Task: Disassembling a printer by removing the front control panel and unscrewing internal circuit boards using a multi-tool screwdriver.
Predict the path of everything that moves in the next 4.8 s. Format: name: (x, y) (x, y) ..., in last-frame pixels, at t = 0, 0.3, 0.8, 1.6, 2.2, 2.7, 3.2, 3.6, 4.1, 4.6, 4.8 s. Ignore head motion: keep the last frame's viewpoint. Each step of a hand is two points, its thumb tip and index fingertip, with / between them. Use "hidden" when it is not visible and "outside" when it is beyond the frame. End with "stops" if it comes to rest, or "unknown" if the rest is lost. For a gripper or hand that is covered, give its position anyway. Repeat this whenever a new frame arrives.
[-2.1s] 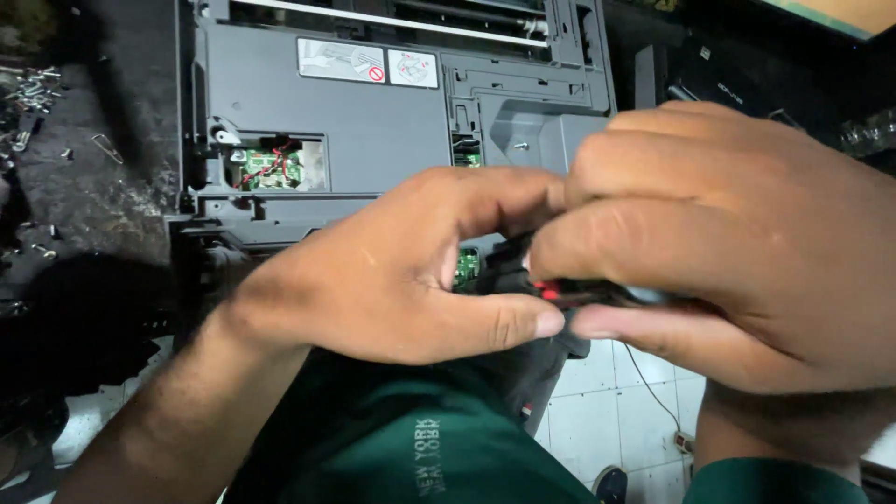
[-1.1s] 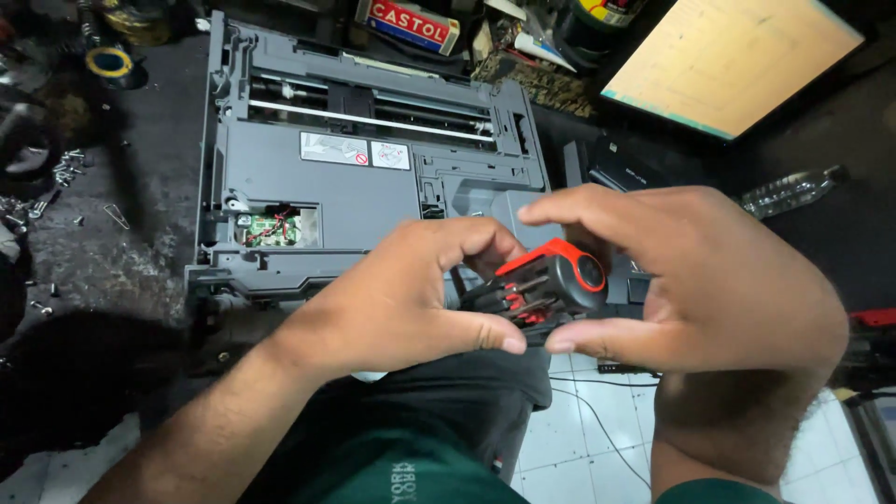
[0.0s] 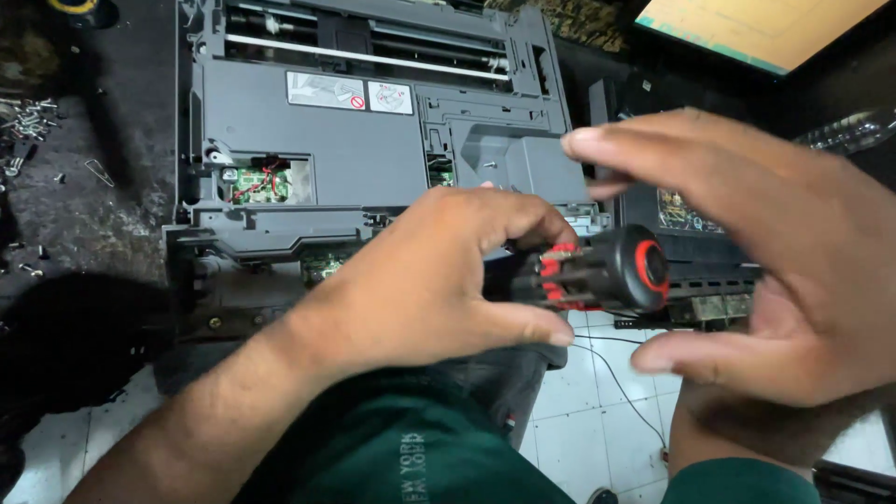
black and red multi-tool screwdriver: (581, 274) (555, 255) (549, 256) (539, 254) hidden hidden (527, 264) (601, 257) (600, 242) (630, 301) (659, 304)
left hand: (573, 343)/(558, 263) (565, 361)/(532, 238) (556, 333)/(538, 245) (527, 296)/(519, 236) unknown
right hand: (628, 352)/(582, 158) (550, 293)/(569, 226) (580, 339)/(571, 171) outside (874, 292)/(874, 255) unknown

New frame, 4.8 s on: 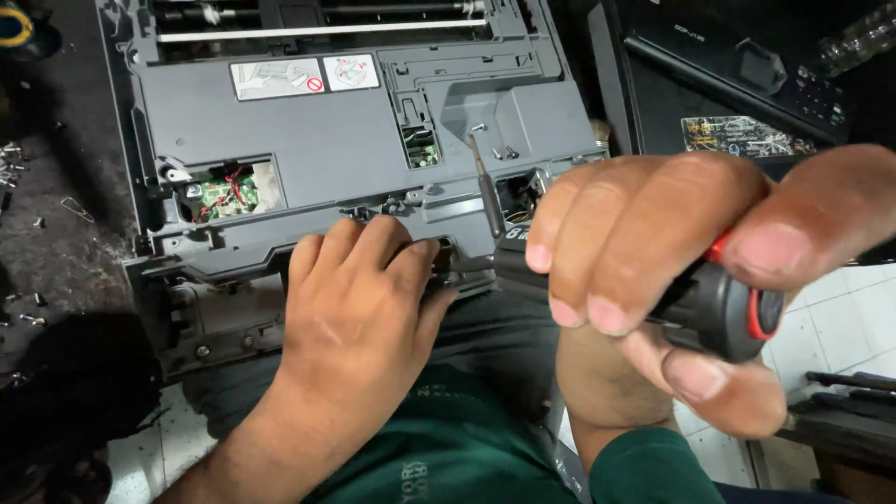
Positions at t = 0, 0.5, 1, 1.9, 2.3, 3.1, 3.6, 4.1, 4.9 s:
black and red multi-tool screwdriver: (644, 287) (831, 285) (809, 312) (212, 454) (219, 278) (221, 352) (140, 397) (140, 307) (248, 214)
left hand: (449, 291)/(429, 255) (460, 169)/(466, 179) (150, 410)/(58, 339) (256, 365)/(229, 316) (255, 338)/(256, 300) (221, 360)/(200, 341) (230, 421)/(203, 328) (172, 298)/(191, 257) (269, 343)/(187, 278)
right hand: (686, 355)/(722, 278) outside outside unknown

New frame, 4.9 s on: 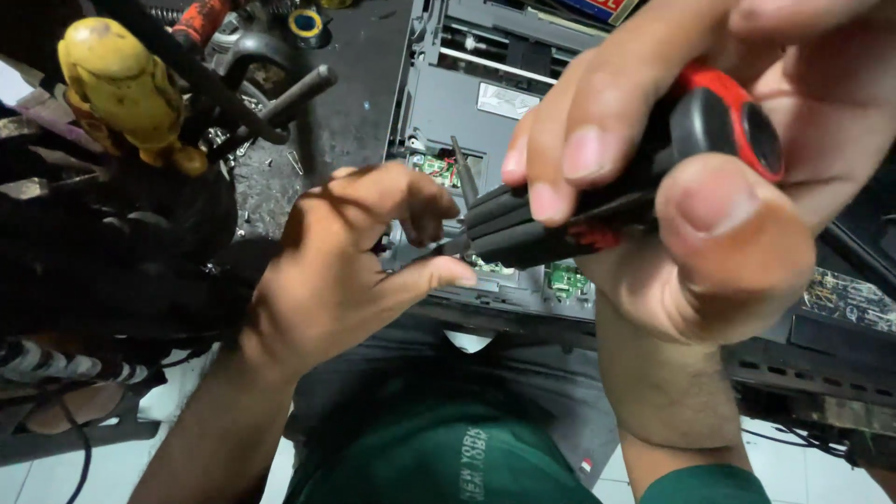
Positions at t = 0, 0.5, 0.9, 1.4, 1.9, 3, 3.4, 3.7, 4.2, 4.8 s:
black and red multi-tool screwdriver: (609, 189) (528, 206) (508, 215) (513, 255) (513, 254) (530, 242) (536, 242) (557, 247) (566, 274) (771, 289)
left hand: (479, 285)/(447, 218) (450, 274)/(457, 267) (443, 275)/(443, 282) (434, 300)/(399, 253) (516, 266)/(482, 210) (543, 292)/(480, 191) (525, 292)/(504, 208) (520, 302)/(529, 192) (477, 275)/(459, 248) (556, 298)/(560, 237)
right hand: (615, 252)/(652, 170) (503, 241)/(517, 141) (458, 239)/(468, 133) (466, 297)/(460, 264) (524, 315)/(457, 224) (519, 251)/(555, 221) (529, 273)/(561, 218) (563, 276)/(588, 219) (582, 310)/(609, 257) outside/(855, 278)

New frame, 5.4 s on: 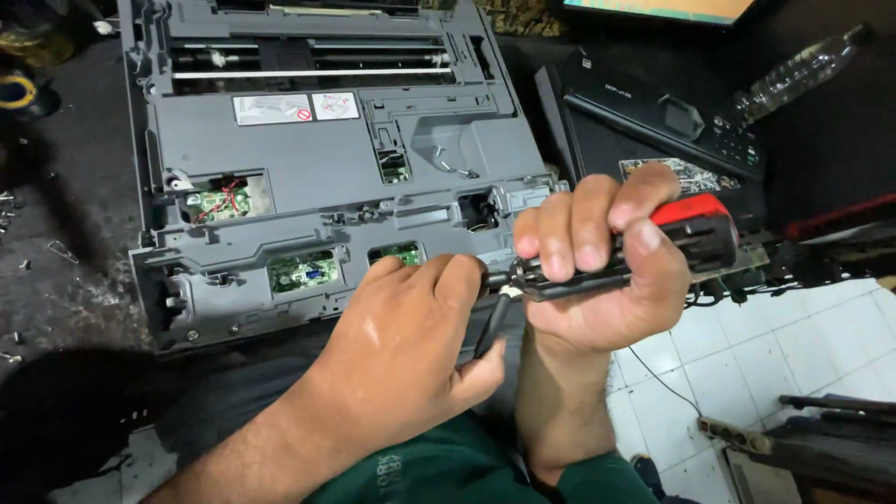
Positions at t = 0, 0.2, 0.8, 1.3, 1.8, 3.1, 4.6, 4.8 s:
black and red multi-tool screwdriver: (623, 249) (612, 262) (629, 311) (641, 278) (617, 273) (551, 242) (238, 258) (198, 277)
left hand: (495, 333)/(458, 311) (481, 334)/(457, 294) (542, 342)/(503, 361) (480, 316)/(481, 259) (449, 298)/(434, 318) (459, 339)/(434, 338) (250, 323)/(262, 302) (238, 366)/(198, 308)
right hand: (633, 229)/(620, 227) (638, 240)/(624, 240) (738, 412)/(683, 335) (740, 284)/(695, 274) (676, 265)/(649, 259) (546, 217)/(533, 205) outside/(12, 274) outside/(10, 320)

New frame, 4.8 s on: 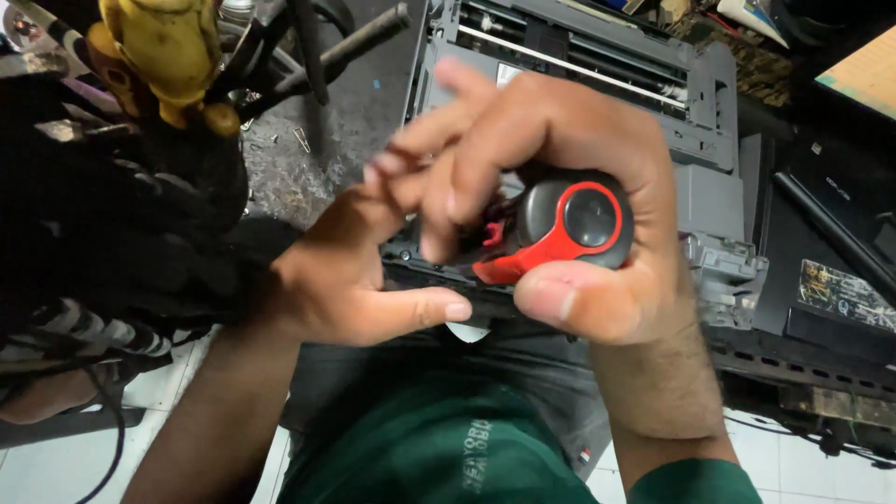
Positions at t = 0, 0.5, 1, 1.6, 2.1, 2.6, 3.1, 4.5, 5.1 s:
black and red multi-tool screwdriver: (539, 231) (541, 233) (537, 231) (557, 219) (577, 184) (536, 159) (522, 232) (620, 184) (558, 184)
left hand: (469, 310)/(451, 245) (534, 286)/(539, 220) (557, 264)/(535, 235) (551, 268)/(544, 219) (551, 235)/(544, 211) (552, 242)/(545, 195) (587, 281)/(559, 183) (575, 240)/(542, 200) (568, 256)/(514, 200)
right hand: (526, 278)/(470, 216) (530, 302)/(475, 226) (589, 271)/(607, 141) (642, 270)/(667, 141) (659, 271)/(688, 139) (650, 279)/(688, 141) (636, 306)/(671, 172) (659, 337)/(717, 194) (682, 302)/(756, 147)

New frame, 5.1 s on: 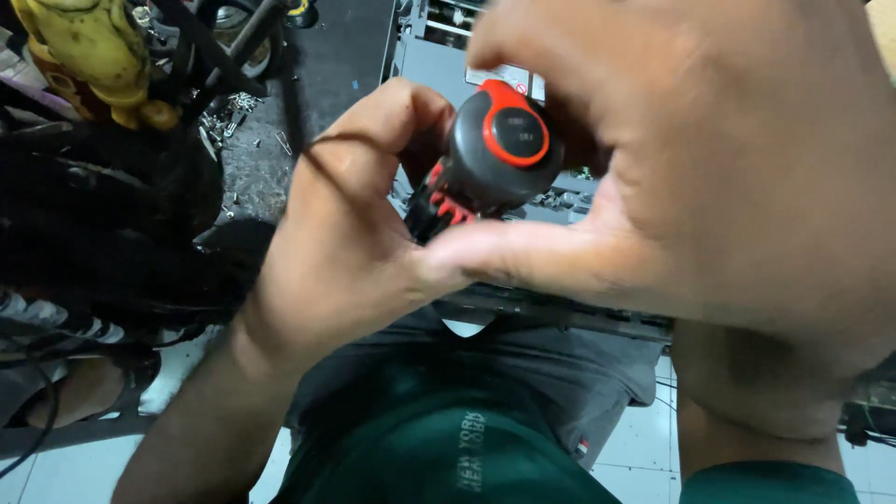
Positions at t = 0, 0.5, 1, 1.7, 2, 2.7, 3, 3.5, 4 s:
black and red multi-tool screwdriver: (479, 161) (467, 181) (466, 192) (508, 162) (472, 163) (479, 184) (488, 173) (615, 261) (819, 329)
left hand: (506, 234)/(448, 182) (498, 266)/(441, 186) (466, 285)/(458, 128) (503, 252)/(460, 171) (456, 283)/(415, 171) (486, 279)/(467, 127) (456, 291)/(419, 173) (426, 279)/(413, 237) (409, 266)/(416, 254)
right hand: (596, 269)/(649, 109) (593, 360)/(658, 201) (542, 225)/(606, 42) (455, 270)/(514, 54) (545, 201)/(474, 6) (537, 238)/(420, 36) (573, 215)/(465, 83) (724, 262)/(594, 241) outside

